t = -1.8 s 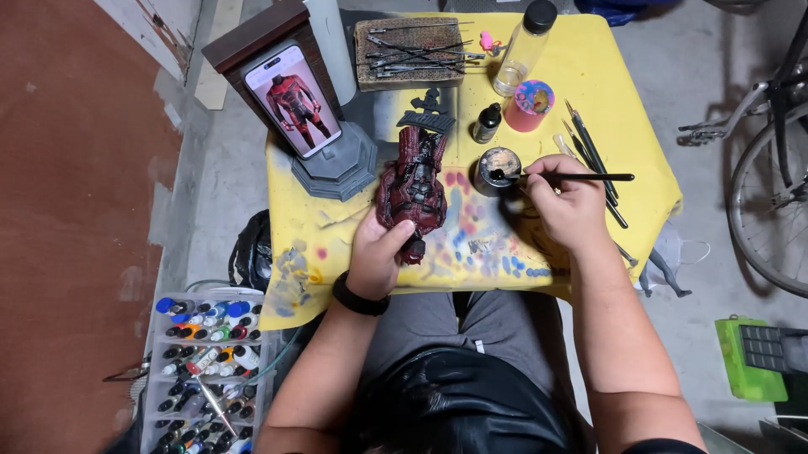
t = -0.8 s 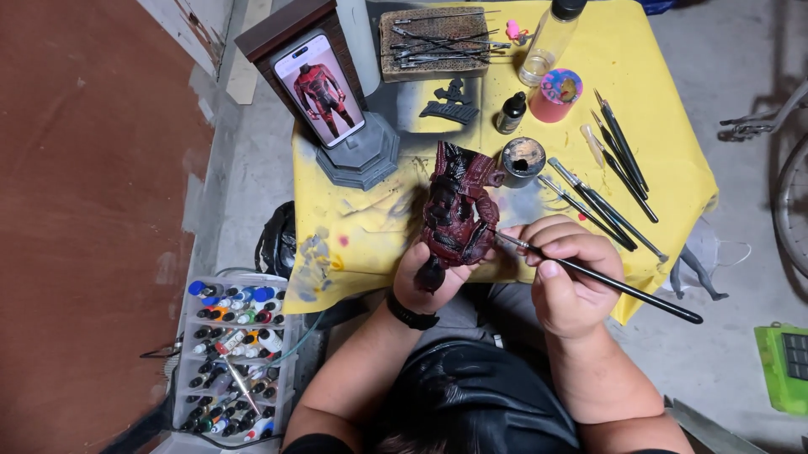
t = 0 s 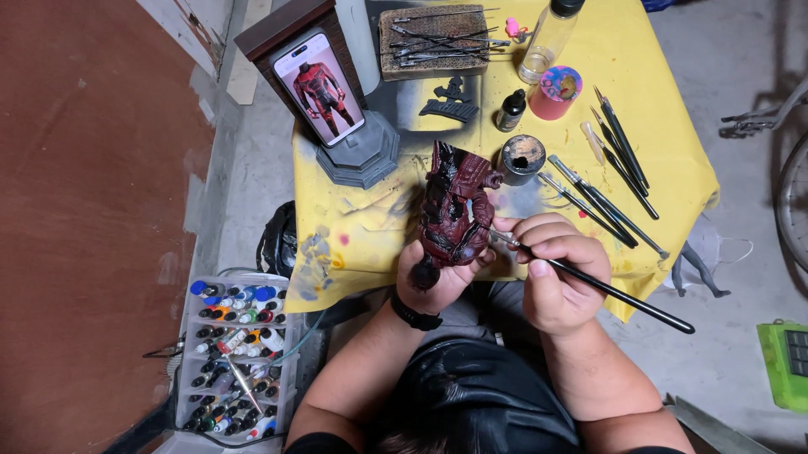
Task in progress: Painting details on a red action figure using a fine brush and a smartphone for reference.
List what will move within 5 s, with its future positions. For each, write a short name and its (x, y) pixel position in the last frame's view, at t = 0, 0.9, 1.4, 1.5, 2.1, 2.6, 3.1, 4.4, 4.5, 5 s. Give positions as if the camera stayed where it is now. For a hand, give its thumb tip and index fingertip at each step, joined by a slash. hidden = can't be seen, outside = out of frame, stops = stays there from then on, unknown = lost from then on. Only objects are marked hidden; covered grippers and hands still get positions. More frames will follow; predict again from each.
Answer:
long black fine paintbrush: (586, 279) (559, 292) (555, 295) (556, 295) (553, 299) (559, 296) (556, 292) (562, 291) stops
left hand: (416, 238)/(456, 198) (424, 245)/(465, 207) (427, 245)/(458, 212) stops
right hand: (532, 261)/(539, 253) (500, 265)/(506, 260) (497, 266)/(502, 261) (498, 265)/(503, 260) (496, 266)/(499, 264) (501, 267)/(503, 262) (498, 264)/(501, 260) (501, 263)/(505, 259) stops

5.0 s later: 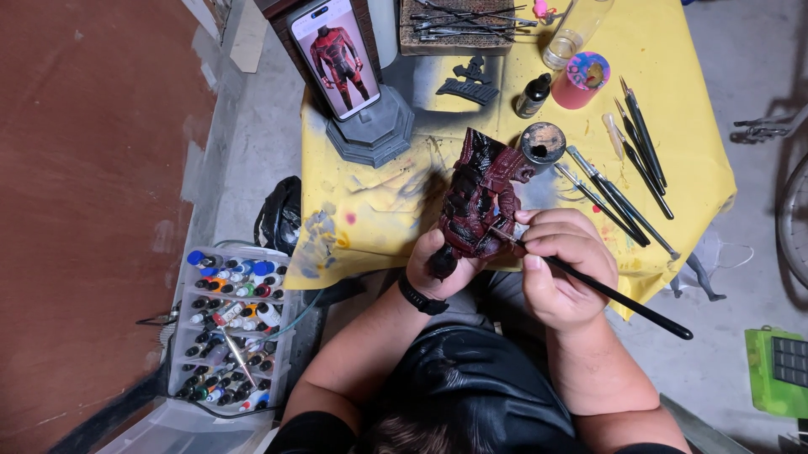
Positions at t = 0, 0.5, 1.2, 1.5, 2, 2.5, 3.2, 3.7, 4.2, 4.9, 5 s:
long black fine paintbrush: (586, 280) (599, 274) (595, 261) (602, 258) (603, 249) (604, 250) (599, 290) (610, 268) stops
left hand: (443, 233)/(480, 182) (446, 228)/(478, 183) (442, 227)/(482, 180) (451, 226)/(467, 174) (462, 229)/(471, 177) (465, 228)/(476, 176) (454, 248)/(467, 199) (466, 245)/(470, 184) (461, 243)/(466, 185) (463, 245)/(469, 184) (467, 245)/(473, 184)
right hand: (526, 251)/(529, 249) (539, 244)/(541, 238) (538, 233)/(536, 230) (546, 238)/(548, 232) (551, 235)/(553, 229) (550, 235)/(550, 229) (539, 267)/(539, 259) (555, 252)/(555, 245) stops

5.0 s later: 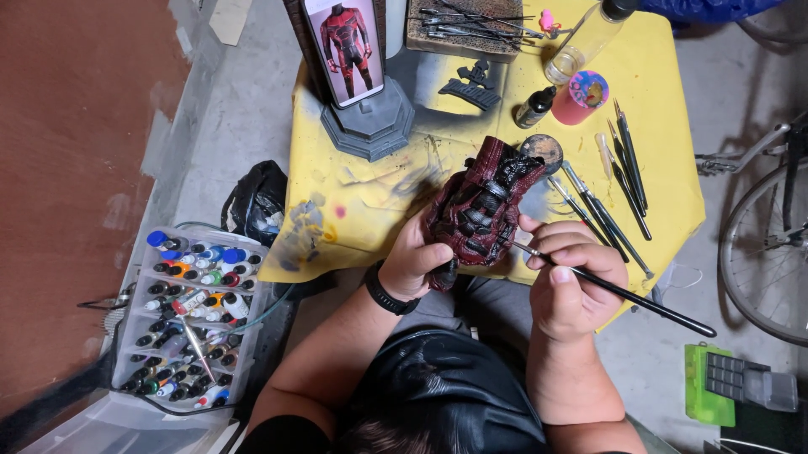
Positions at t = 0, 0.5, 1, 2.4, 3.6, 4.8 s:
red and black action figure: (480, 209) (480, 209) (480, 210) (491, 211) (502, 216) (503, 218)
long black fine paintbrush: (610, 286) (609, 285) (610, 285) (627, 273) (626, 303) (617, 310)
left hand: (469, 252)/(477, 190) (467, 251)/(474, 192) (466, 250)/(472, 191) (485, 255)/(472, 215) (488, 266)/(467, 217) (488, 266)/(467, 225)
right hand: (555, 266)/(557, 258) (553, 263)/(556, 255) (553, 262)/(556, 254) (596, 266)/(596, 256) (571, 283)/(575, 272) (562, 284)/(564, 274)

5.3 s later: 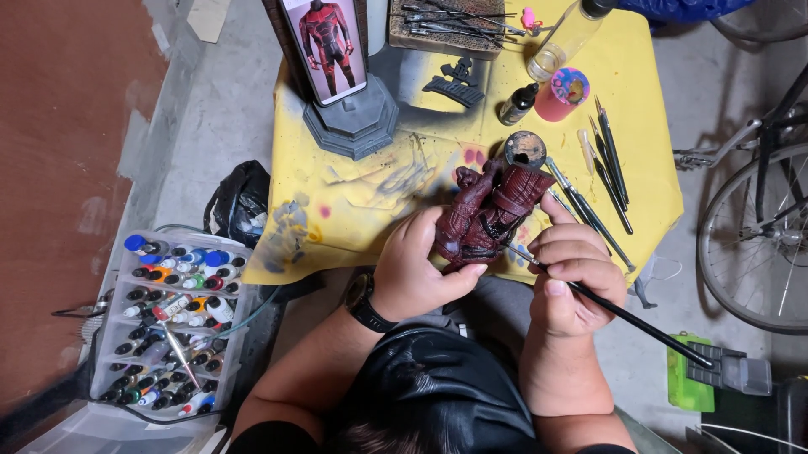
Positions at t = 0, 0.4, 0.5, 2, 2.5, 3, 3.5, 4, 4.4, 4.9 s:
red and black action figure: (490, 214) (490, 215) (489, 215) (489, 214) (488, 215) (454, 185) (453, 172) (446, 163) (444, 171) (457, 193)
long black fine paintbrush: (606, 304) (598, 306) (599, 306) (604, 302) (607, 298) (630, 274) (623, 234) (582, 179) (622, 218) (613, 288)
left hand: (475, 265)/(454, 220) (476, 266)/(454, 220) (476, 265)/(454, 219) (477, 266)/(455, 215) (476, 266)/(456, 215) (450, 215)/(446, 180) (441, 190)/(451, 157) (429, 182)/(440, 159) (427, 196)/(442, 154) (435, 231)/(459, 174)
right hand: (552, 281)/(554, 270) (542, 281)/(543, 272) (543, 280)/(542, 272) (547, 277)/(550, 267) (555, 274)/(556, 265) (582, 253)/(581, 247) (586, 205)/(585, 200) (556, 169)/(556, 163) (573, 191)/(574, 187) (560, 263)/(560, 254)

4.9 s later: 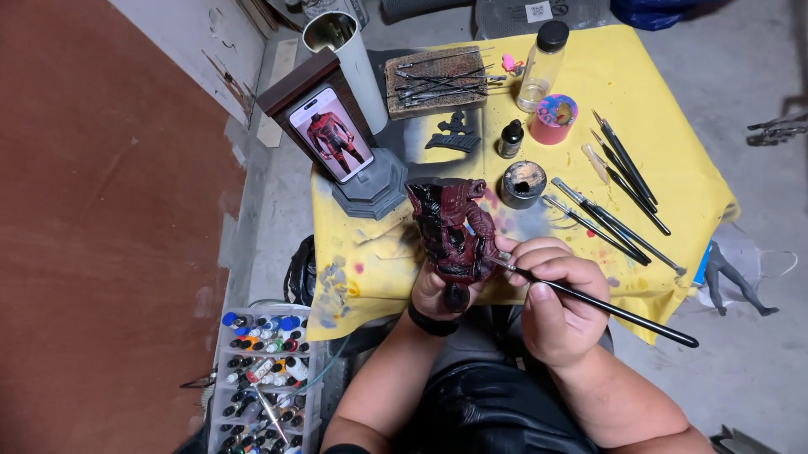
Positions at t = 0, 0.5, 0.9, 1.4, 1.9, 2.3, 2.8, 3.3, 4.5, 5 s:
red and black action figure: (454, 236) (455, 243) (458, 244) stops
left hand: (441, 272)/(453, 219) (447, 274)/(457, 224) (425, 290)/(431, 250) (461, 291)/(464, 243) (466, 298)/(468, 248) (467, 296)/(466, 248) (467, 296)/(461, 247) (467, 297)/(461, 248) (467, 298)/(462, 250) (460, 294)/(459, 251)

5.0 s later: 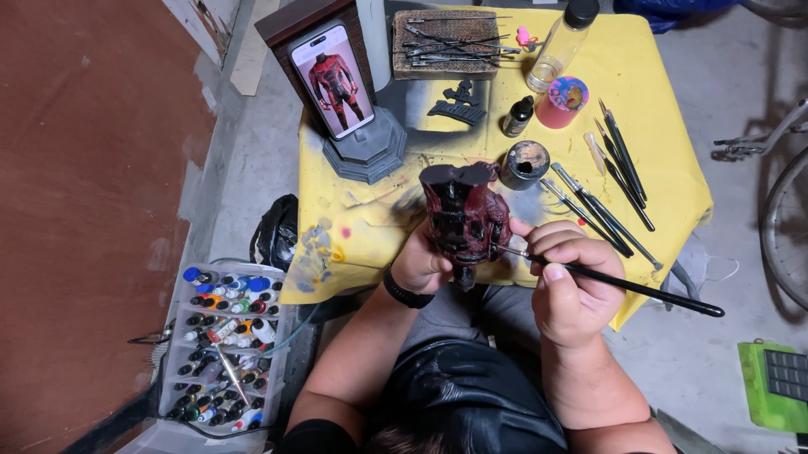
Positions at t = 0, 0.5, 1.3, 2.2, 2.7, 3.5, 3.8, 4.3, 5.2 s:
long black fine paintbrush: (606, 279) (595, 287) (611, 283) (629, 220) (599, 283) (586, 283) stops
left hand: (456, 268)/(459, 224) (455, 260)/(463, 222) (455, 259)/(462, 217) (423, 243)/(457, 192) (426, 238)/(459, 188) (382, 251)/(404, 211) (379, 256)/(401, 216) (377, 260)/(397, 218) (377, 270)/(394, 227)
right hand: (549, 263)/(550, 259) (538, 262)/(539, 258) (549, 259)/(549, 254) (583, 199)/(581, 196) (545, 264)/(540, 258) (528, 254)/(524, 248) (527, 254)/(523, 248) (527, 253)/(522, 248) (528, 258)/(523, 255)

